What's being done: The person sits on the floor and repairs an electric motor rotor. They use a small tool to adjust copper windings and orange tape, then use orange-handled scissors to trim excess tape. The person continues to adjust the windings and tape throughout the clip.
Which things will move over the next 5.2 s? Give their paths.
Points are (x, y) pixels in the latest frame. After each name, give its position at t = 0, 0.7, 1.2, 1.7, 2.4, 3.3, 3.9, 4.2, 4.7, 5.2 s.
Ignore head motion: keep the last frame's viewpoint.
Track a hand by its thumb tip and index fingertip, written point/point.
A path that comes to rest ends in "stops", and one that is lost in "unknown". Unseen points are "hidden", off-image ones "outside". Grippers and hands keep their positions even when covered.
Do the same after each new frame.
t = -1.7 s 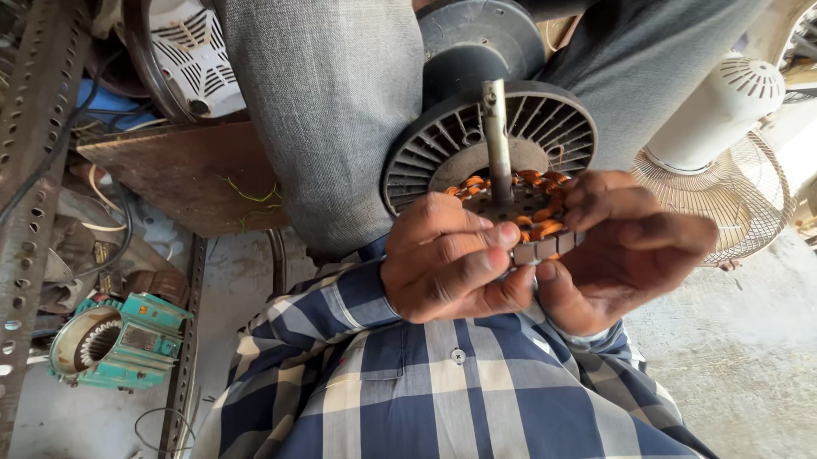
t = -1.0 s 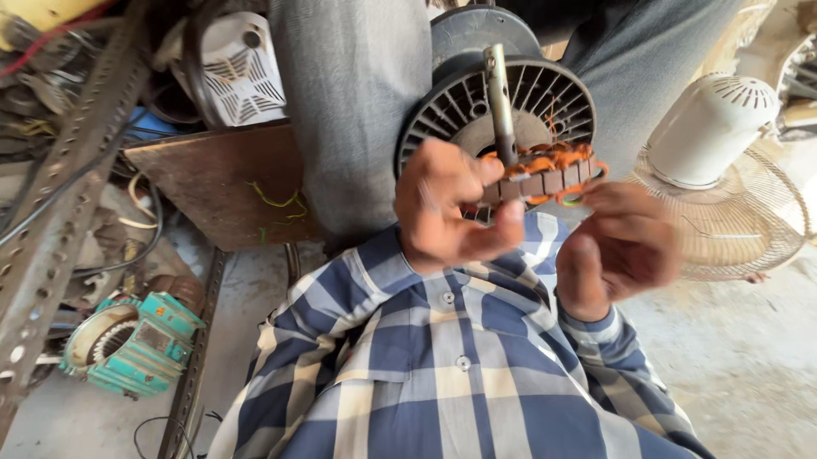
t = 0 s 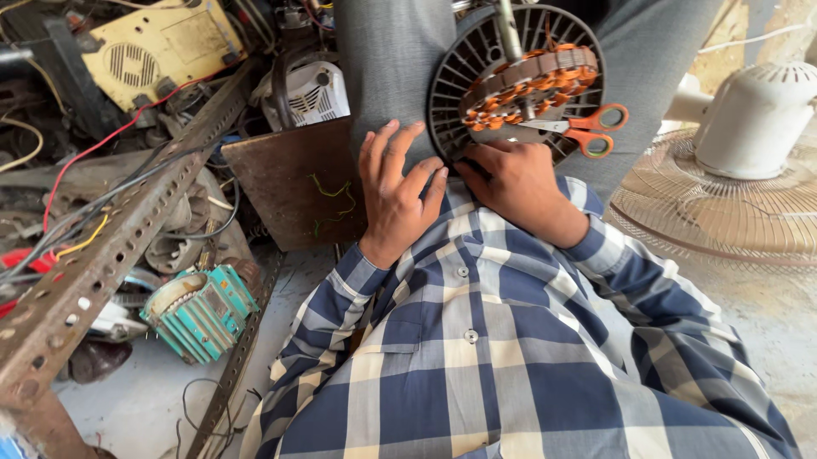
copper-wound motor rotor with shaft: (527, 87) (527, 87) (527, 87) (527, 87) (527, 87) (527, 87) (518, 115) stops
small white insulation piece: hidden hidden hidden (482, 150) (489, 176) (516, 185) (547, 123) (552, 127) (551, 124) (543, 121)
left hand: (443, 171)/(435, 166) (444, 171)/(437, 164) (445, 171)/(441, 163) (455, 167)/(450, 161) (491, 179)/(482, 167) (523, 178)/(513, 175) (523, 141)/(525, 130) (527, 149)/(529, 130) (529, 144)/(534, 127) (530, 144)/(537, 125)
right hand: (459, 170)/(463, 159) (468, 172)/(476, 165) (474, 169)/(480, 162) (494, 165)/(501, 156) (490, 182)/(497, 174) (515, 192)/(555, 183) (561, 114)/(561, 117) (565, 125)/(565, 123) (574, 123)/(565, 118) (552, 123)/(554, 111)

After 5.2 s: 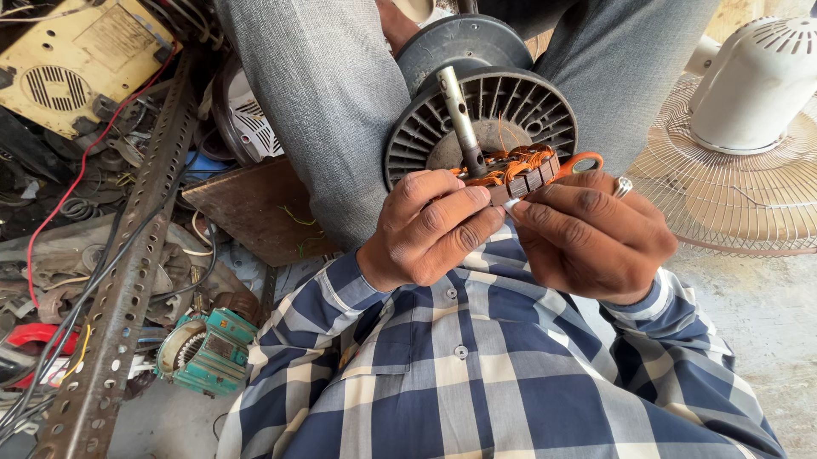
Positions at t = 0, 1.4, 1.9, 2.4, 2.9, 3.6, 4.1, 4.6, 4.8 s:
copper-wound motor rotor with shaft: (492, 179) (472, 153) (466, 166) (479, 200) (428, 180) hidden hidden hidden hidden
left hand: (499, 219)/(505, 207) (502, 211)/(457, 195) (502, 201)/(453, 196) (509, 236)/(451, 238) (456, 182)/(416, 159) (382, 191)/(348, 172) (332, 218)/(301, 201) (362, 225)/(336, 207) (375, 225)/(352, 205)
right hand: (522, 203)/(521, 201) (516, 220)/(543, 192) (513, 210)/(555, 187) (521, 227)/(578, 199) (504, 165)/(481, 114) outside outside outside outside

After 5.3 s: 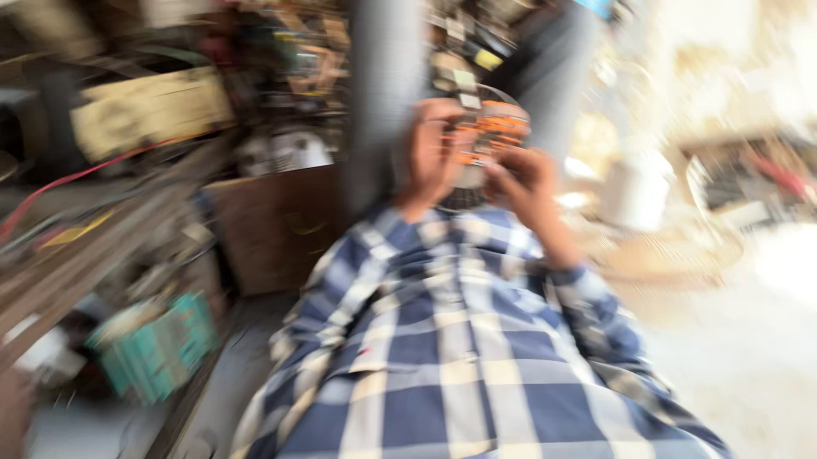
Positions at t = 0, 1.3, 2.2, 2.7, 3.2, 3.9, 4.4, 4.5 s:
copper-wound motor rotor with shaft: (483, 135) (543, 114) stops
orange-handled scissors: hidden (547, 181) (511, 237) (514, 238) (517, 241) (514, 236) stops
left hand: (455, 132)/(443, 115) (495, 199)/(489, 205) (503, 195)/(499, 196) (506, 194)/(501, 199) (510, 190)/(507, 199) (508, 196)/(502, 208) (507, 190)/(502, 202) (503, 191)/(500, 203)
right hand: (487, 163)/(487, 172) (559, 190)/(566, 155) (513, 267)/(507, 228) (523, 257)/(515, 232) (514, 266)/(518, 236) (516, 257)/(522, 237) stops

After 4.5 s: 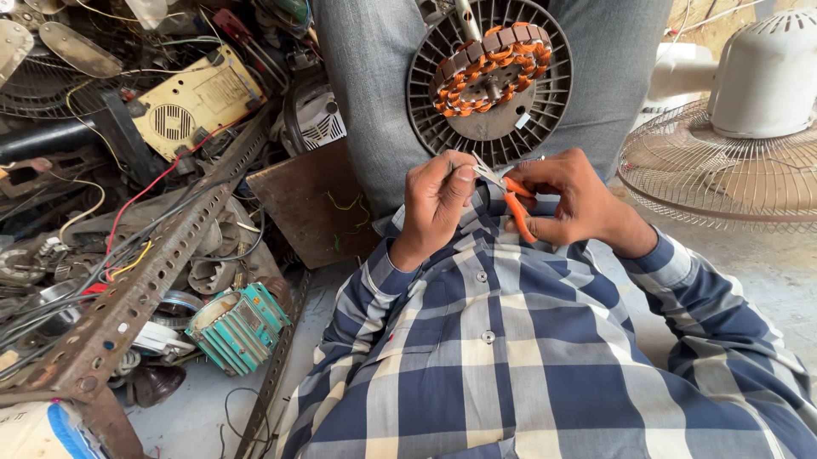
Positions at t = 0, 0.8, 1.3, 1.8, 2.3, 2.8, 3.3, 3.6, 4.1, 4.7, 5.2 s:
orange-handled scissors: (509, 195) (511, 119) (507, 184) (507, 170) (484, 198) (487, 199) (491, 193) (495, 189) (529, 174) (522, 125) (528, 102)
translucent insulation strip: (477, 167) hidden hidden (479, 182) (460, 168) (459, 163) (458, 156) (456, 150) hidden hidden (509, 173)
left hand: (471, 167)/(477, 176) (446, 144)/(443, 137) (477, 177)/(488, 187) (474, 181)/(468, 180) (452, 164)/(453, 169) (451, 158)/(455, 164) (452, 157)/(463, 167) (452, 154)/(464, 164) (455, 155)/(461, 164) (464, 171)/(461, 184) (515, 164)/(497, 165)
right hand: (516, 226)/(513, 197) (512, 133)/(521, 112) (495, 199)/(501, 185) (482, 190)/(492, 161) (479, 240)/(483, 203) (482, 235)/(477, 197) (490, 224)/(508, 206) (491, 222)/(514, 204) (518, 195)/(531, 155) (522, 161)/(525, 146) (514, 177)/(524, 157)

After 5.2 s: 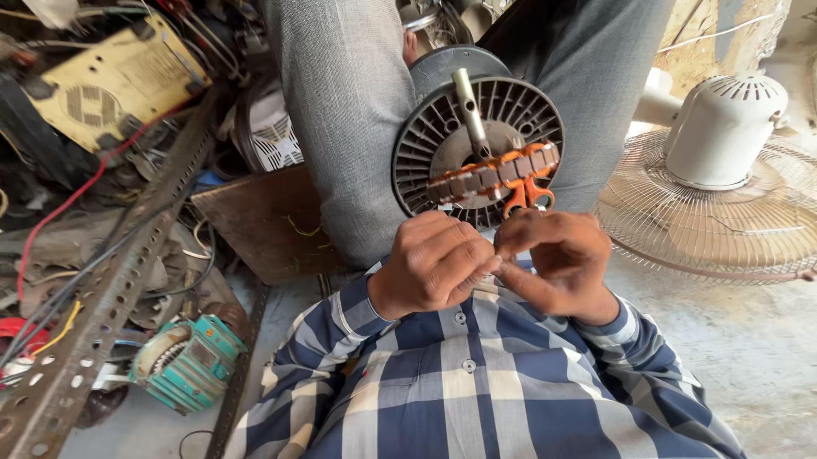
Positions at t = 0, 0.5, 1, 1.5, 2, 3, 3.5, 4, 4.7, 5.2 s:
copper-wound motor rotor with shaft: (493, 173) (493, 173) (484, 158) (483, 160) (482, 163) (476, 162) (466, 138) (464, 130) (503, 204) (492, 189)
translucent insulation strip: (495, 265) (537, 205) (523, 200) (515, 199) (514, 195) (504, 198) hidden hidden hidden hidden
left hand: (503, 258)/(483, 253) (515, 232)/(501, 209) (504, 218)/(508, 206) (505, 217)/(507, 201) (510, 214)/(507, 199) (495, 222)/(496, 201) (493, 179)/(448, 138) (495, 165)/(465, 135) (430, 254)/(416, 230) (488, 219)/(478, 208)
right hand: (498, 267)/(513, 250) (548, 197)/(553, 204) (538, 201)/(539, 200) (532, 197)/(532, 194) (525, 191)/(526, 191) (501, 205)/(526, 196) (527, 183)/(577, 156) (519, 179)/(568, 149) (447, 230)/(447, 224) (530, 235)/(542, 236)

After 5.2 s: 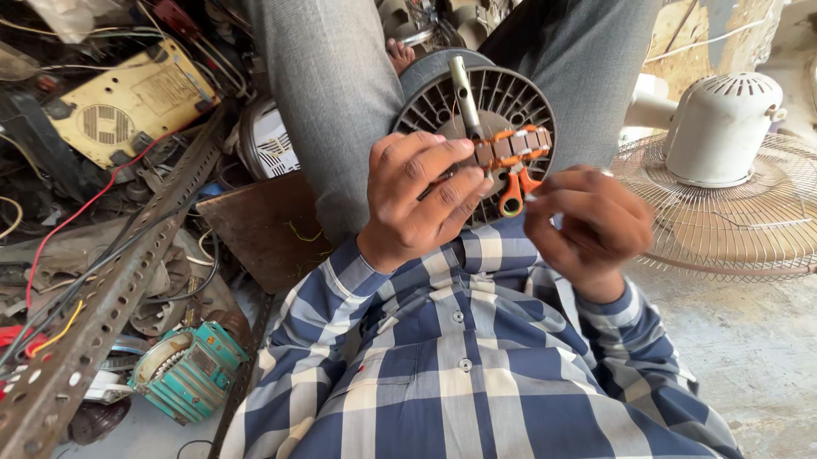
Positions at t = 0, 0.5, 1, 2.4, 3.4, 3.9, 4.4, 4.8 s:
copper-wound motor rotor with shaft: (492, 150) (488, 133) (490, 120) (476, 94) (506, 139) (493, 189) (469, 184) (461, 183)
small white insulation piece: (529, 198) (508, 158) (509, 148) hidden hidden hidden hidden hidden
left hand: (490, 185)/(479, 173) (490, 175)/(496, 168) (505, 169)/(504, 153) (503, 122)/(455, 76) (480, 170)/(449, 80) (490, 219)/(456, 113) (482, 228)/(474, 203) (483, 229)/(469, 214)
right hand: (531, 199)/(543, 196) (512, 167)/(518, 162) (512, 148)/(518, 147) (531, 151)/(564, 126) (604, 161)/(594, 111) (657, 243)/(631, 177) (498, 231)/(505, 205) (533, 214)/(540, 211)

